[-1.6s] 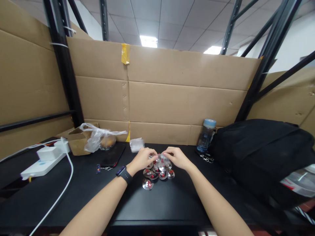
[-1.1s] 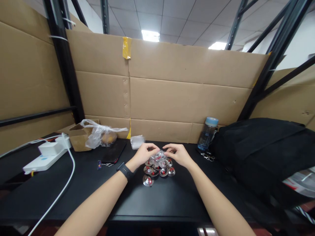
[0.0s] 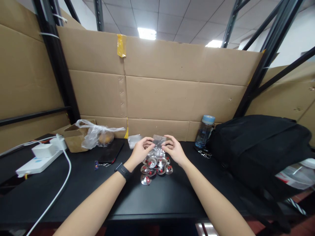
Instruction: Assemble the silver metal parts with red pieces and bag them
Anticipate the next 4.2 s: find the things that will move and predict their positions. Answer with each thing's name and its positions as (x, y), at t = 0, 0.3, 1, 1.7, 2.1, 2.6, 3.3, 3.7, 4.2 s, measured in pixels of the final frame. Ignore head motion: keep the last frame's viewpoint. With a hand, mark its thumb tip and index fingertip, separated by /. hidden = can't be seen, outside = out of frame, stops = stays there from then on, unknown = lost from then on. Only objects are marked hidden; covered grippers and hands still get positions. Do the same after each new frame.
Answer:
small clear plastic bag: (158, 146) (160, 145) (137, 139) (134, 138) stops
silver metal disc: hidden hidden (150, 153) (150, 153) (150, 153) (155, 149) (160, 144) (161, 147) (176, 151)
small red plastic piece: hidden hidden hidden hidden hidden hidden (161, 141) (160, 147) (145, 152)
left hand: (155, 145)/(154, 141) (154, 146)/(153, 141) (140, 144)/(140, 145) (142, 151)/(145, 148) (146, 151)/(149, 146) (152, 145)/(155, 146) (158, 150)/(163, 147) (158, 150)/(159, 150) (141, 152)/(144, 152)
right hand: (163, 147)/(164, 136) (164, 147)/(167, 137) (167, 145)/(168, 138) (171, 155)/(171, 149) (171, 155)/(171, 149) (158, 154)/(157, 147) (163, 146)/(157, 146) (159, 152)/(159, 146) (177, 153)/(176, 150)

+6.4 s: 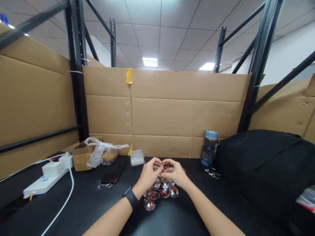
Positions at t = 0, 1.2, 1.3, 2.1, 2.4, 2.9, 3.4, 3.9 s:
silver metal disc: (165, 167) (179, 170) (181, 168) hidden hidden hidden hidden hidden
silver metal disc: hidden hidden hidden (162, 167) (160, 168) (177, 167) (182, 169) hidden
small red plastic piece: hidden hidden hidden (166, 169) (162, 165) (148, 170) hidden hidden
left hand: (162, 168)/(162, 164) (156, 174)/(158, 173) (158, 175)/(161, 176) (161, 170)/(164, 167) (158, 170)/(160, 170) (144, 170)/(145, 171) (153, 178)/(157, 179) (155, 187)/(156, 184)
right hand: (161, 177)/(162, 163) (180, 171)/(181, 172) (180, 171)/(179, 167) (165, 169)/(163, 164) (162, 174)/(160, 165) (176, 172)/(174, 167) (182, 171)/(180, 169) (177, 172)/(174, 165)

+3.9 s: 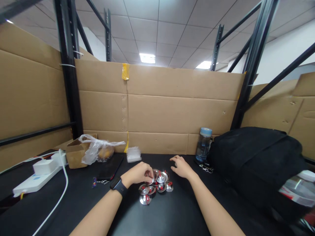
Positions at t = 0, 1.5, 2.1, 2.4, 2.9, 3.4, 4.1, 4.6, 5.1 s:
silver metal disc: (152, 178) (159, 163) (178, 163) (179, 164) hidden hidden hidden hidden hidden
silver metal disc: hidden hidden hidden hidden (150, 172) (152, 168) (164, 160) (178, 164) (178, 163)
small red plastic piece: hidden hidden hidden hidden hidden hidden (154, 159) (145, 166) hidden
left hand: (151, 182)/(153, 179) (156, 166)/(158, 166) (145, 169)/(146, 168) (148, 175)/(150, 175) (149, 174)/(151, 176) (150, 166)/(154, 167) (153, 159)/(153, 159) (146, 168)/(150, 166) (154, 171)/(155, 174)
right hand: (172, 168)/(170, 161) (157, 165)/(159, 162) (175, 167)/(176, 166) (178, 164)/(177, 166) (175, 165)/(174, 162) (161, 167)/(160, 159) (161, 164)/(160, 153) (178, 169)/(178, 164) (176, 168)/(174, 161)

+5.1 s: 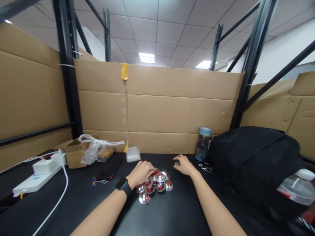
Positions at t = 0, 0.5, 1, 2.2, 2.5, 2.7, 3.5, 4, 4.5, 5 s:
silver metal disc: hidden (150, 169) (158, 164) (175, 164) hidden hidden hidden hidden hidden hidden
silver metal disc: hidden hidden hidden (159, 178) (159, 178) (159, 178) (161, 171) (159, 168) (163, 161) (157, 162)
left hand: (153, 170)/(154, 173) (150, 167)/(149, 169) (155, 162)/(157, 164) (145, 167)/(147, 165) (147, 171)/(148, 168) (147, 169)/(149, 166) (158, 168)/(162, 167) (159, 172)/(159, 163) (157, 175)/(161, 173) (157, 164)/(157, 165)
right hand: (175, 167)/(173, 160) (166, 166)/(164, 160) (155, 169)/(154, 157) (170, 167)/(168, 162) (162, 177)/(159, 173) (162, 179)/(160, 173) (164, 168)/(163, 166) (162, 166)/(161, 165) (164, 159)/(165, 159) (157, 164)/(157, 160)

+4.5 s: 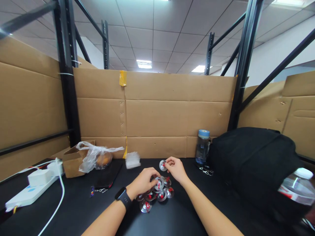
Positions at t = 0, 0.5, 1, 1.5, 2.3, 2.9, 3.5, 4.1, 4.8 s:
silver metal disc: (163, 165) (157, 167) (155, 171) (157, 167) (178, 170) (178, 167) (178, 167) hidden hidden
silver metal disc: hidden hidden (157, 185) (157, 185) (157, 185) (158, 178) (157, 171) (164, 160) (178, 168)
small red plastic piece: hidden hidden hidden hidden hidden hidden hidden (153, 167) (146, 173)
left hand: (157, 180)/(161, 178) (157, 169)/(157, 170) (155, 167)/(154, 171) (157, 166)/(154, 167) (154, 184)/(156, 181) (157, 176)/(160, 175) (157, 175)/(157, 172) (150, 169)/(151, 170) (145, 170)/(146, 170)
right hand: (164, 164)/(165, 164) (157, 169)/(157, 165) (162, 161)/(161, 156) (157, 172)/(157, 163) (179, 175)/(178, 168) (172, 169)/(170, 162) (157, 169)/(161, 170) (162, 166)/(167, 162) (178, 172)/(178, 167)

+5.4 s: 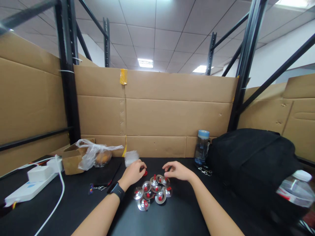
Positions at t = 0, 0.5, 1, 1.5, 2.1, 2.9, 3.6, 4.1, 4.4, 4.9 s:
silver metal disc: (165, 181) (166, 174) (157, 167) (156, 166) (176, 170) (176, 170) (177, 171) hidden hidden hidden
silver metal disc: hidden hidden hidden hidden (161, 179) (160, 178) (155, 178) (157, 169) (157, 165) (155, 170)
small red plastic piece: hidden hidden (158, 166) (155, 168) (146, 171) hidden hidden hidden hidden hidden
left hand: (144, 169)/(146, 169) (149, 170)/(150, 173) (156, 169)/(156, 170) (153, 169)/(152, 170) (143, 172)/(146, 170) (156, 183)/(160, 183) (154, 175)/(156, 177) (156, 173)/(158, 171) (156, 168)/(158, 165) (155, 166)/(155, 166)
right hand: (166, 176)/(163, 170) (166, 174)/(166, 173) (157, 171)/(157, 163) (156, 173)/(157, 162) (176, 176)/(174, 169) (162, 180)/(160, 173) (157, 183)/(154, 179) (159, 173)/(158, 164) (159, 169)/(159, 162) (158, 165)/(159, 164)

